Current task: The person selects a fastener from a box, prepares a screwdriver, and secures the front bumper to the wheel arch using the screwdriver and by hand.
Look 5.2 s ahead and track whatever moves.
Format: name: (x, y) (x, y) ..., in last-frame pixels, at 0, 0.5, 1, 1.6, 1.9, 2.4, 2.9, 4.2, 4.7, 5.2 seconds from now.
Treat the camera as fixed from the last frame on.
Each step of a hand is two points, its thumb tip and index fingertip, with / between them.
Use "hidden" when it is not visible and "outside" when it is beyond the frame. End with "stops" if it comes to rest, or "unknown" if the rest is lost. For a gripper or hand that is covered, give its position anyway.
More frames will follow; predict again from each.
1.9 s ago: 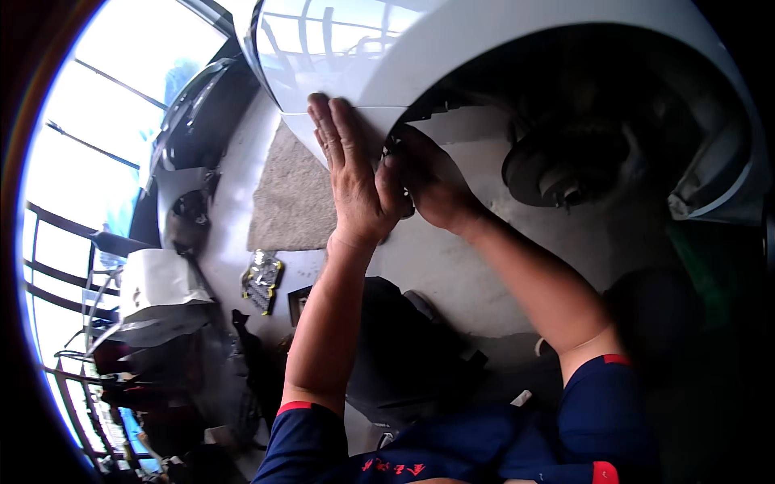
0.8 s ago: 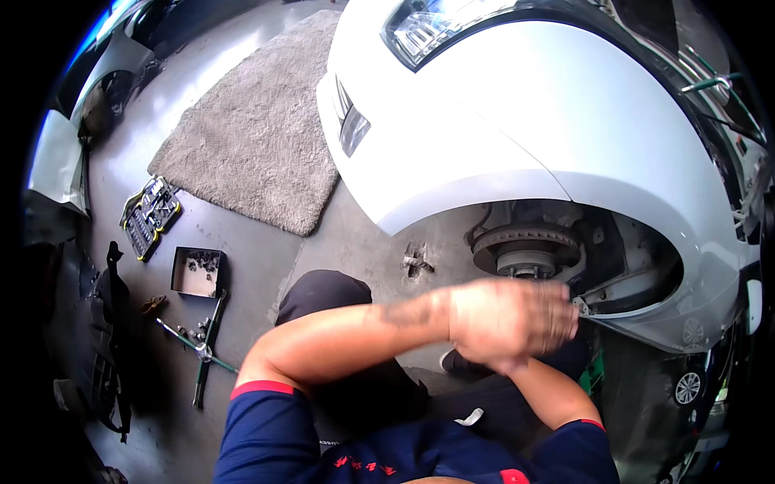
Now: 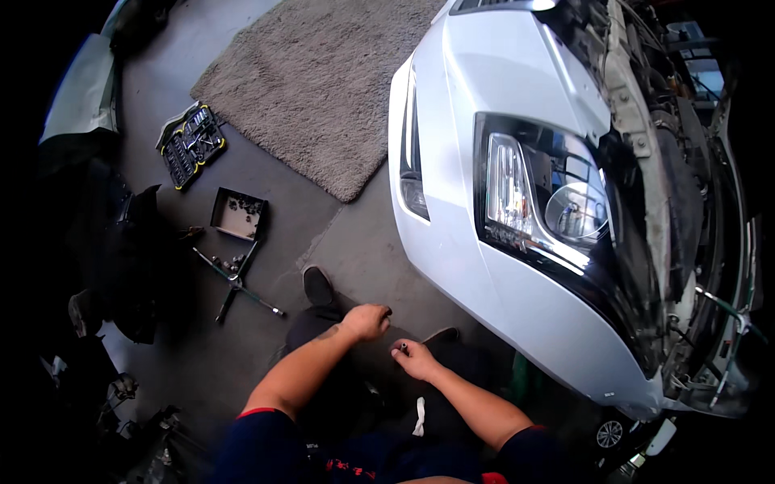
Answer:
black-handled screwdriver with metal shaft: (403, 350) (273, 326) (122, 177) outside hidden outside outside (629, 13) outside outside
left hand: (386, 321)/(387, 314) (258, 315)/(292, 315) (128, 171)/(135, 191) outside unknown
right hand: (394, 353)/(394, 352) (263, 340)/(261, 320) (419, 119)/(419, 129) (404, 4)/(398, 16) outside outside outside outside outside outside

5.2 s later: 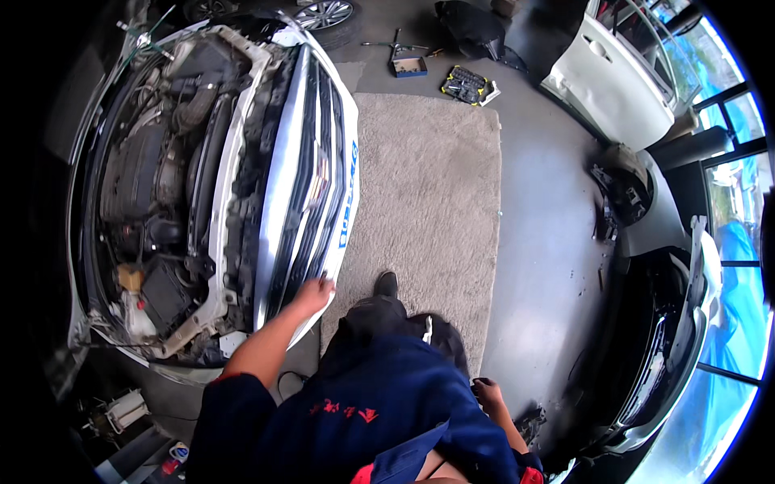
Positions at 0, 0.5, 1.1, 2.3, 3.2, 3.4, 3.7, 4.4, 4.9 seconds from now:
black-handled screwdriver with metal shaft: (323, 281) (337, 161) (347, 68) (368, 50) stops
left hand: (332, 281)/(332, 290) (352, 154)/(354, 171) (354, 62)/(358, 72) (376, 54)/(378, 58) stops
right hand: (476, 381)/(473, 381) (522, 239)/(520, 242) (511, 95)/(511, 100) (412, 82)/(413, 86) (414, 77)/(416, 82) (415, 76)/(414, 81) (398, 81)/(404, 86) (397, 79)/(404, 82) (396, 76)/(399, 79)

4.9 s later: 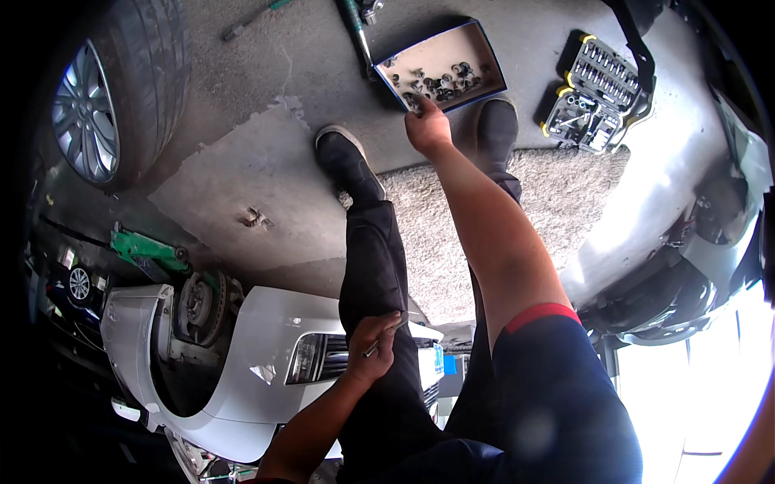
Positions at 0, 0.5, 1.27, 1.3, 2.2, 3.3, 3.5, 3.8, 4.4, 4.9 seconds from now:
black-handled screwdriver with metal shaft: (373, 347) (373, 346) (373, 347) (373, 347) hidden (335, 383) outside outside (507, 448) (525, 425)
small metal fastener: hidden hidden (410, 99) (410, 99) hidden (290, 389) outside outside hidden hidden
right hand: (411, 113)/(419, 95) (399, 106)/(402, 84) (409, 107)/(412, 89) (409, 108)/(411, 90) (405, 79)/(416, 89) (289, 397)/(292, 372) outside outside (500, 458)/(501, 456) (521, 425)/(520, 424)

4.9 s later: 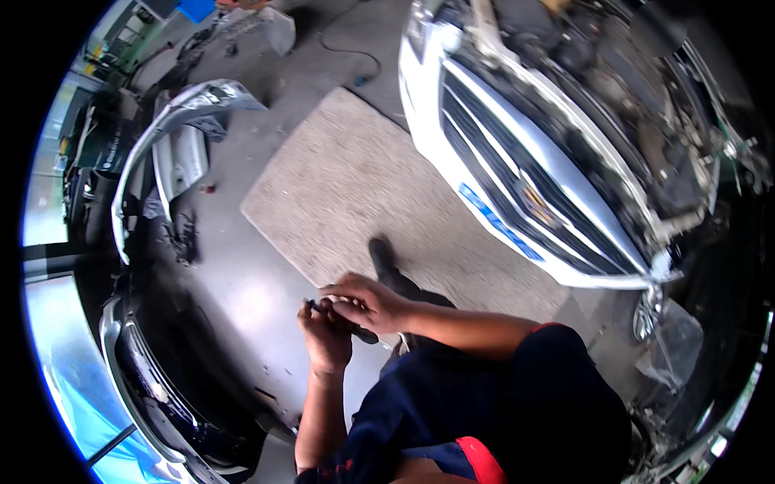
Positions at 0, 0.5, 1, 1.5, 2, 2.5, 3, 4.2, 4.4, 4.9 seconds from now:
black-handled screwdriver with metal shaft: (339, 318) (199, 150) outside outside outside outside (404, 27) hidden hidden (404, 36)
left hand: (302, 301)/(331, 305) (163, 141)/(174, 132) outside outside outside outside (418, 16)/(416, 23) (415, 16)/(417, 17) (415, 15)/(415, 16) (416, 18)/(423, 16)
right hand: (338, 305)/(325, 292) (207, 160)/(212, 163) (247, 8)/(242, 11) outside outside outside (399, 33)/(400, 38) (410, 33)/(414, 37) stops

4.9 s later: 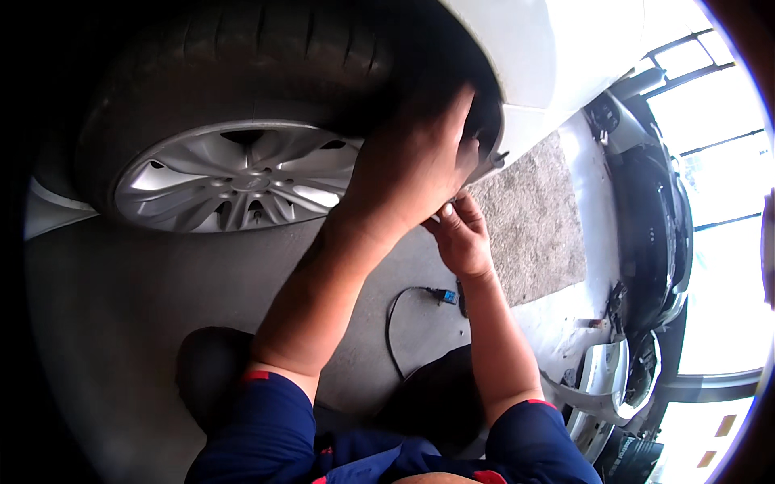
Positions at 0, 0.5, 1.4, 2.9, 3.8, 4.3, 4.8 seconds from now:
black-handled screwdriver with metal shaft: (467, 185) (446, 174) (441, 174) (451, 174) (430, 168) (429, 169) (429, 157)
left hand: (477, 137)/(463, 108) (470, 118)/(442, 105) (498, 118)/(491, 112) (476, 91)/(466, 87) (465, 89)/(459, 87) (442, 110)/(447, 114) (446, 117)/(457, 114)
right hand: (446, 206)/(438, 188) (435, 202)/(427, 189) (436, 201)/(427, 187) (439, 199)/(427, 185) (434, 194)/(418, 182) (436, 191)/(421, 178) (439, 179)/(420, 167)

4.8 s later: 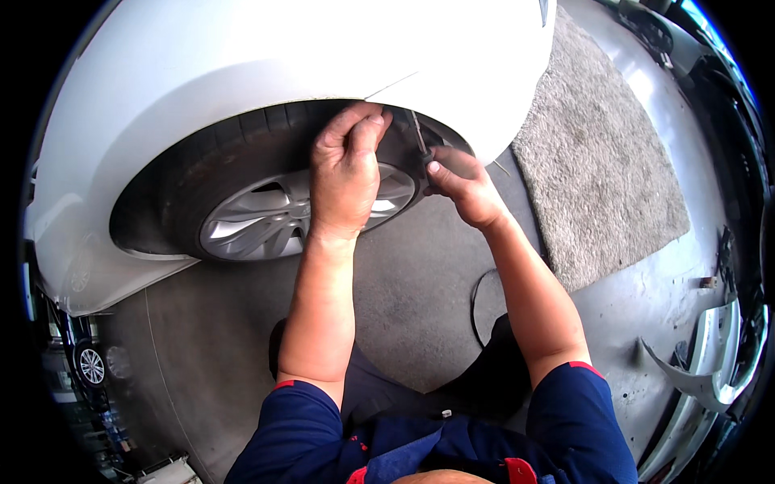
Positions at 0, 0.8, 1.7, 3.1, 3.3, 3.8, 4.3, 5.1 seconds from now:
left hand: (371, 119)/(384, 111) (376, 111)/(377, 126) (385, 111)/(390, 131) (364, 133)/(370, 126) (368, 128)/(373, 121) (368, 132)/(380, 120) (372, 117)/(378, 111) (367, 120)/(379, 96)

